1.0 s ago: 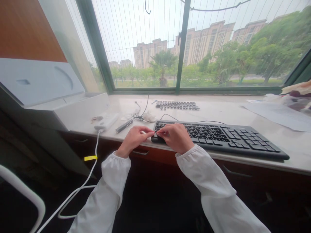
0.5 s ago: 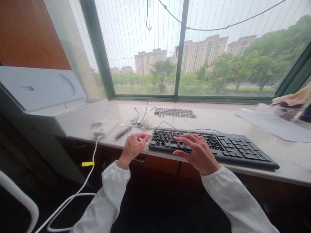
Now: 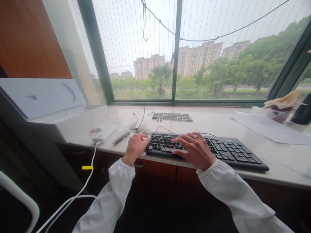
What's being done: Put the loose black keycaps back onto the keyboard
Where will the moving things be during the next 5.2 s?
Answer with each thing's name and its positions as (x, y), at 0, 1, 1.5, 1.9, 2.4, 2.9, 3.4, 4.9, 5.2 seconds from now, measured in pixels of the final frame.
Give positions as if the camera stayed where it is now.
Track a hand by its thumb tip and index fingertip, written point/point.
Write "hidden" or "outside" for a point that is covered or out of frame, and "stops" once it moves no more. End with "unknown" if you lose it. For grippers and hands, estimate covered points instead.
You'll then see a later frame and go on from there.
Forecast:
black keyboard: (200, 149) (199, 144) (201, 141) (201, 143) (200, 141) stops
black keycap: hidden hidden hidden hidden hidden hidden (156, 121) (177, 127) (177, 127)
left hand: (150, 139)/(148, 138) (151, 135)/(151, 138) (157, 133)/(155, 138) (153, 128)/(152, 129) (156, 118)/(157, 118) (158, 121)/(158, 121) (157, 120)/(156, 121) (176, 126)/(177, 126) (175, 128)/(177, 126)

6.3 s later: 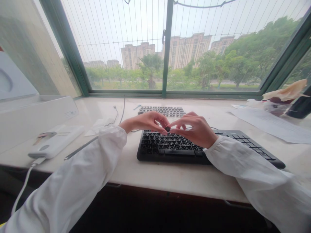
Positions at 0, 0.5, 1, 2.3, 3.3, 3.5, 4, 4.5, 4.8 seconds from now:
black keycap: (168, 129) (161, 138) (152, 147) (149, 151) stops
left hand: (167, 135)/(170, 130) (158, 139)/(157, 140) (145, 146)/(149, 145) (143, 150)/(148, 147) (146, 151)/(148, 149) (147, 151)/(148, 149) (147, 152)/(147, 149) (146, 151)/(148, 147) (146, 150)/(150, 148)
right hand: (170, 132)/(169, 128) (162, 141)/(163, 144) (152, 146)/(155, 149) (150, 152)/(152, 151) (149, 153)/(153, 155) (149, 153)/(153, 155) (150, 153)/(153, 155) (149, 148)/(154, 152) (148, 148)/(152, 151)

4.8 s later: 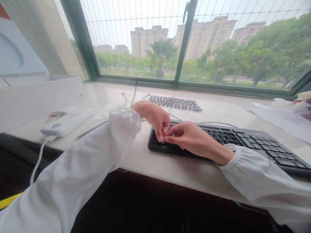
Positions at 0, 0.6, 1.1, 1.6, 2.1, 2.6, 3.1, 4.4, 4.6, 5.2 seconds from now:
black keycap: (162, 141) (162, 142) (164, 133) (162, 142) stops
black keycap: hidden hidden hidden hidden (160, 106) (160, 106) (162, 107) (183, 112) (181, 114) (180, 120)
left hand: (159, 141)/(162, 138) (158, 141)/(161, 138) (163, 134)/(161, 130) (166, 143)/(161, 135) (160, 106)/(156, 105) (158, 107)/(158, 104) (163, 107)/(163, 105) (184, 110)/(185, 107) (182, 112)/(185, 106) (178, 123)/(177, 122)
right hand: (162, 139)/(164, 143) (162, 139)/(165, 142) (168, 133)/(169, 137) (177, 120)/(176, 124) (184, 114)/(183, 118) (183, 117)/(181, 120) (182, 117)/(180, 120) (187, 111)/(186, 112) (185, 115)/(183, 112) (180, 123)/(181, 121)

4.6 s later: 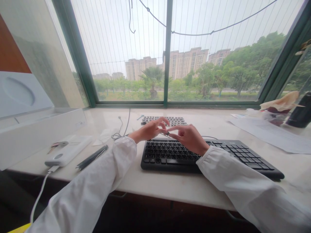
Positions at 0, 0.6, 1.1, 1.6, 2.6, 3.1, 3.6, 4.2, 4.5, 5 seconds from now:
black keycap: (167, 134) (165, 140) (165, 139) (158, 160) stops
left hand: (167, 132)/(169, 127) (163, 142)/(164, 141) (164, 143)/(165, 140) (158, 162)/(155, 155) (158, 163)/(155, 157) (158, 163)/(154, 158) (158, 164)/(155, 158) (157, 165)/(159, 159) (159, 163)/(160, 158) (159, 162)/(159, 158)
right hand: (169, 134)/(168, 131) (165, 142)/(167, 139) (165, 143)/(167, 139) (164, 145)/(168, 148) (164, 146)/(169, 150) (164, 146)/(168, 151) (164, 146)/(168, 150) stops

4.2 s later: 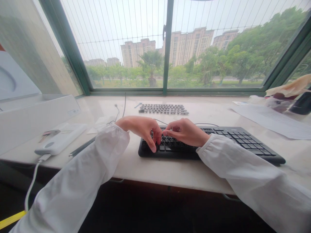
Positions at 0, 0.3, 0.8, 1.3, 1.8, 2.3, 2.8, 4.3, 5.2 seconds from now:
left hand: (155, 152)/(158, 146) (157, 151)/(158, 146) (158, 149)/(157, 145) (157, 149)/(157, 146) (159, 150)/(158, 147) (157, 149)/(153, 141) (156, 149)/(152, 143) (155, 150)/(150, 144) (162, 148)/(156, 142)
right hand: (163, 133)/(167, 137) (164, 133)/(167, 135) (163, 132)/(167, 135) (162, 133)/(167, 135) (163, 133)/(167, 136) (159, 142)/(162, 143) (158, 145)/(160, 149) (157, 146)/(161, 148) (161, 141)/(161, 142)

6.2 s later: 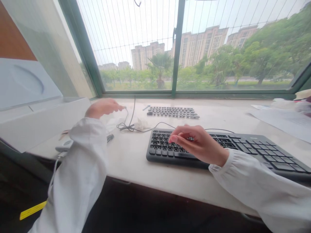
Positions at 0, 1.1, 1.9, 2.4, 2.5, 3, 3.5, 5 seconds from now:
crumpled white tissue: (142, 124) (150, 114) (179, 119) (179, 121) (180, 121) (185, 116) (184, 115) (151, 127)
right hand: (172, 140)/(171, 144) (174, 130)/(174, 131) (179, 121)/(179, 118) (178, 125)/(179, 120) (177, 125)/(178, 120) (185, 114)/(185, 114) (185, 115)/(187, 114) (176, 124)/(178, 127)

